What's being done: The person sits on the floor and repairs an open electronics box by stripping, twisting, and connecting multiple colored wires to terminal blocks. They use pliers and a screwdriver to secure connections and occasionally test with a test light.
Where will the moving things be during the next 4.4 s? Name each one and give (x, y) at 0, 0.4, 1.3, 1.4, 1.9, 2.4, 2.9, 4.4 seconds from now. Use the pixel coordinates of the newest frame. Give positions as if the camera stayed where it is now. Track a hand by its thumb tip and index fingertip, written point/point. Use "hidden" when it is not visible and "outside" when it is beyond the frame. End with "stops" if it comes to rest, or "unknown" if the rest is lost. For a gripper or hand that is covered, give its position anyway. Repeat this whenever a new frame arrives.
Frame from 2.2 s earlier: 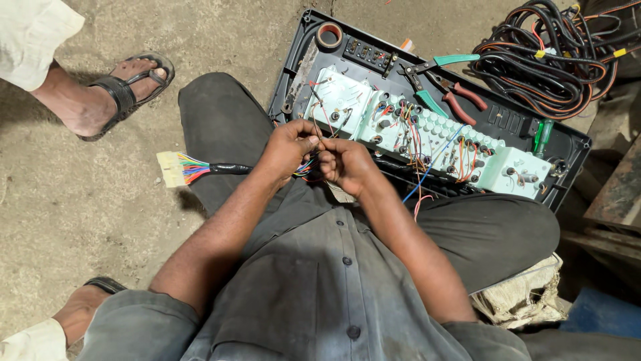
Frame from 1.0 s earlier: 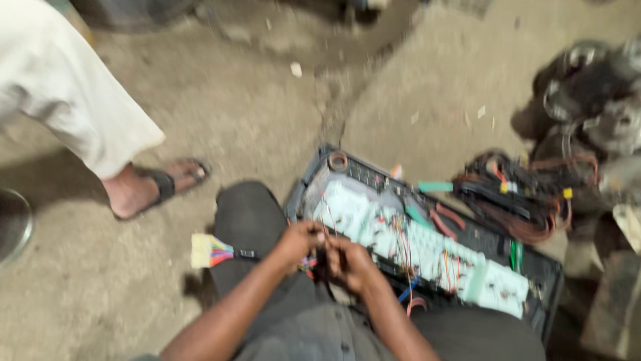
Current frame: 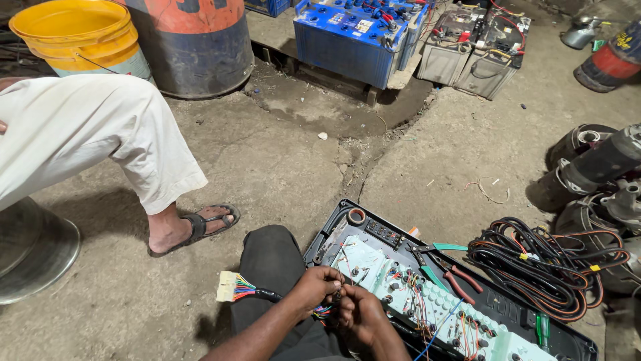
red-handled pliers: (454, 278) (454, 278) (454, 278) (454, 278) (454, 278) (454, 278) (451, 275) (356, 319)
right hand: (344, 286)/(342, 291) (347, 287)/(343, 292) (347, 286)/(349, 286) (348, 283)/(348, 288) (345, 284)/(342, 289) (438, 296)/(441, 290) (450, 295)/(463, 282) (358, 343)/(365, 331)

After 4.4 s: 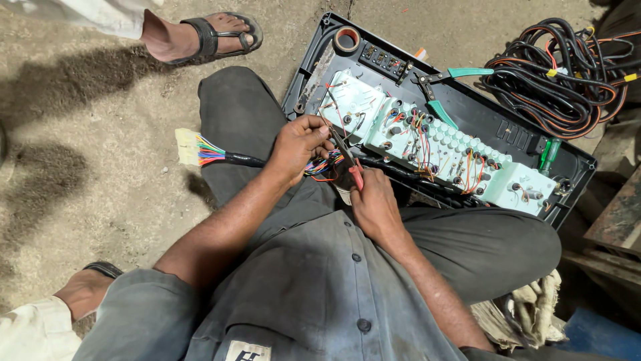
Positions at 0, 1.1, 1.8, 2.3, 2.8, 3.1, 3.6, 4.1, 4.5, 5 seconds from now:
black electrical tape roll with orange core: (347, 40) (347, 40) (347, 40) (351, 34) (418, 119) hidden hidden hidden (305, 130) (313, 139)
red-handled pliers: (352, 168) (479, 120) (482, 114) stops
multicolored wire harness with cream connector: (250, 160) (245, 159) (274, 165) (287, 163) (233, 149) (253, 155) (255, 158) (256, 159) (228, 150) (233, 150)
left hand: (325, 129)/(327, 128) (302, 121)/(296, 94) (337, 60)/(332, 43) (363, 47)/(352, 33) (388, 150)/(407, 86) (385, 323)/(447, 277) outside outside/(383, 360) (305, 136)/(307, 121) (304, 144)/(308, 137)
right hand: (355, 188)/(361, 176) (475, 130)/(490, 126) (310, 141)/(303, 142) (309, 138)/(302, 142) (310, 140)/(304, 139) (312, 136)/(306, 138) (316, 129)/(306, 128) (319, 134)/(312, 133) (323, 136)/(320, 125) (321, 133)/(318, 133)

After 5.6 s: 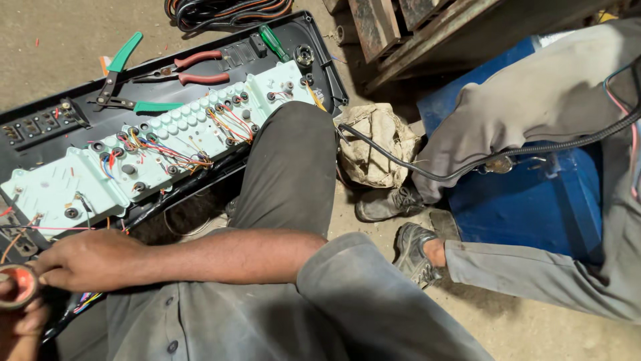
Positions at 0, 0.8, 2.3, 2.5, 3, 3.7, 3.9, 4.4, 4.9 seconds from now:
black electrical tape roll with orange core: (16, 286) (62, 233) hidden hidden (57, 233) (55, 226) (56, 225) (81, 253) (79, 211)
multicolored wire harness with cream connector: (66, 319) (90, 303) (35, 345) (27, 352) (27, 351) (16, 355) (32, 346) (91, 298) (36, 335)
left hand: (26, 270)/(34, 268) (78, 261)/(57, 239) (66, 222)/(79, 232) (71, 235)/(78, 233) (52, 244)/(55, 239) (24, 236)/(64, 224) (33, 227)/(56, 235) (60, 211)/(71, 228) (36, 207)/(56, 217)
right hand: (25, 285)/(14, 274) (82, 236)/(95, 242) (88, 244)/(99, 240) (84, 225)/(87, 232) (79, 244)/(80, 237) (77, 229)/(78, 224) (74, 246)/(82, 238) (79, 224)/(83, 224) (82, 210)/(69, 211)

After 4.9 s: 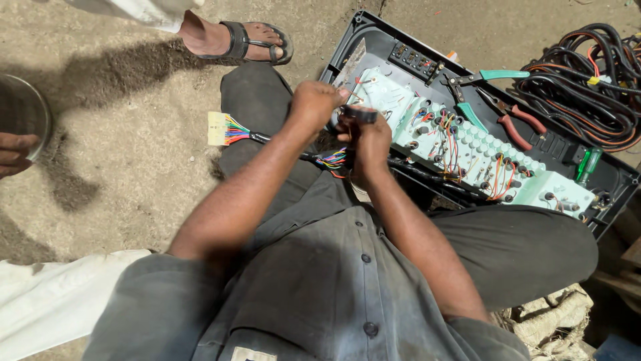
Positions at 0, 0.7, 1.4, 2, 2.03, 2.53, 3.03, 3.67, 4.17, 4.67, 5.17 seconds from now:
black electrical tape roll with orange core: (359, 115) (344, 123) (328, 138) (326, 136) (327, 135) (325, 136) (354, 121) (328, 140) (349, 65) (379, 55) (379, 55)
multicolored wire harness with cream connector: (265, 139) (265, 137) (263, 136) (266, 136) (266, 136) (263, 136) (268, 137) (260, 136) (293, 154) (295, 160) (294, 121)
left hand: (348, 90)/(344, 103) (346, 99)/(340, 109) (344, 109)/(338, 113) (341, 110)/(334, 116) (341, 111)/(334, 117) (341, 111)/(334, 113) (344, 111)/(339, 109) (333, 130)/(333, 124) (350, 69)/(354, 60) unknown
right hand: (357, 115)/(351, 108) (355, 118)/(350, 113) (344, 134)/(342, 118) (333, 137)/(343, 118) (330, 138)/(340, 119) (349, 129)/(354, 113) (351, 122)/(361, 103) (339, 115)/(340, 117) (363, 121)/(367, 113) (372, 158)/(358, 162) (364, 163)/(363, 158)

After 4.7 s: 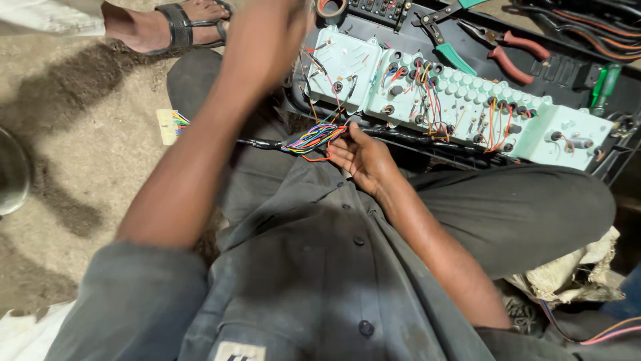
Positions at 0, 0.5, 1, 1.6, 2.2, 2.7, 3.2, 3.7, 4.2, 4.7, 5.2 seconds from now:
multicolored wire harness with cream connector: (272, 145) (260, 106) (303, 119) (324, 114) (308, 118) (295, 110) (294, 102) (292, 93) (282, 97) (290, 101) (276, 102)
black cable with loose blue and pink wires: (571, 336) (571, 336) (571, 336) (571, 336) (571, 336) (571, 336) (591, 297) outside (472, 322) (479, 292) (479, 292)
right hand: (354, 126)/(341, 133) (343, 136)/(341, 130) (352, 111)/(335, 118) (344, 99)/(329, 104) (352, 103)/(338, 112) (535, 274)/(545, 243) (626, 343)/(618, 336) outside (527, 323)/(550, 314) (588, 154)/(610, 140) outside

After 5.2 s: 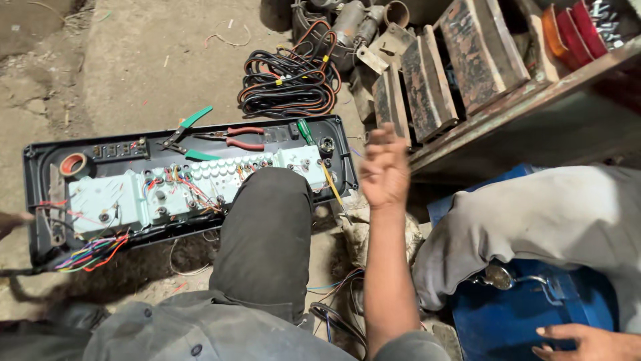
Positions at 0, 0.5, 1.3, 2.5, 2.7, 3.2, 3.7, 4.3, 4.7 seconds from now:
green-handled test screwdriver with yellow shaft: (316, 150) (316, 150) (316, 150) (316, 150) (316, 150) (316, 150) (310, 166) (275, 202) (270, 304)
black switch with red button: hidden hidden (263, 136) (346, 47) (367, 25) (344, 197) (364, 215) (344, 187) (341, 184)
left hand: (70, 243)/(49, 256) (10, 268)/outside outside (315, 71)/(313, 68) (365, 51)/(356, 36) (354, 201)/(338, 209) (348, 213)/(347, 221) (302, 301)/(300, 311) outside
right hand: (397, 145)/(387, 129) (280, 190)/(283, 168) (304, 316)/(306, 303) outside outside (346, 238)/(361, 225) (377, 241)/(375, 243) (358, 203)/(364, 205) (354, 199)/(361, 196)

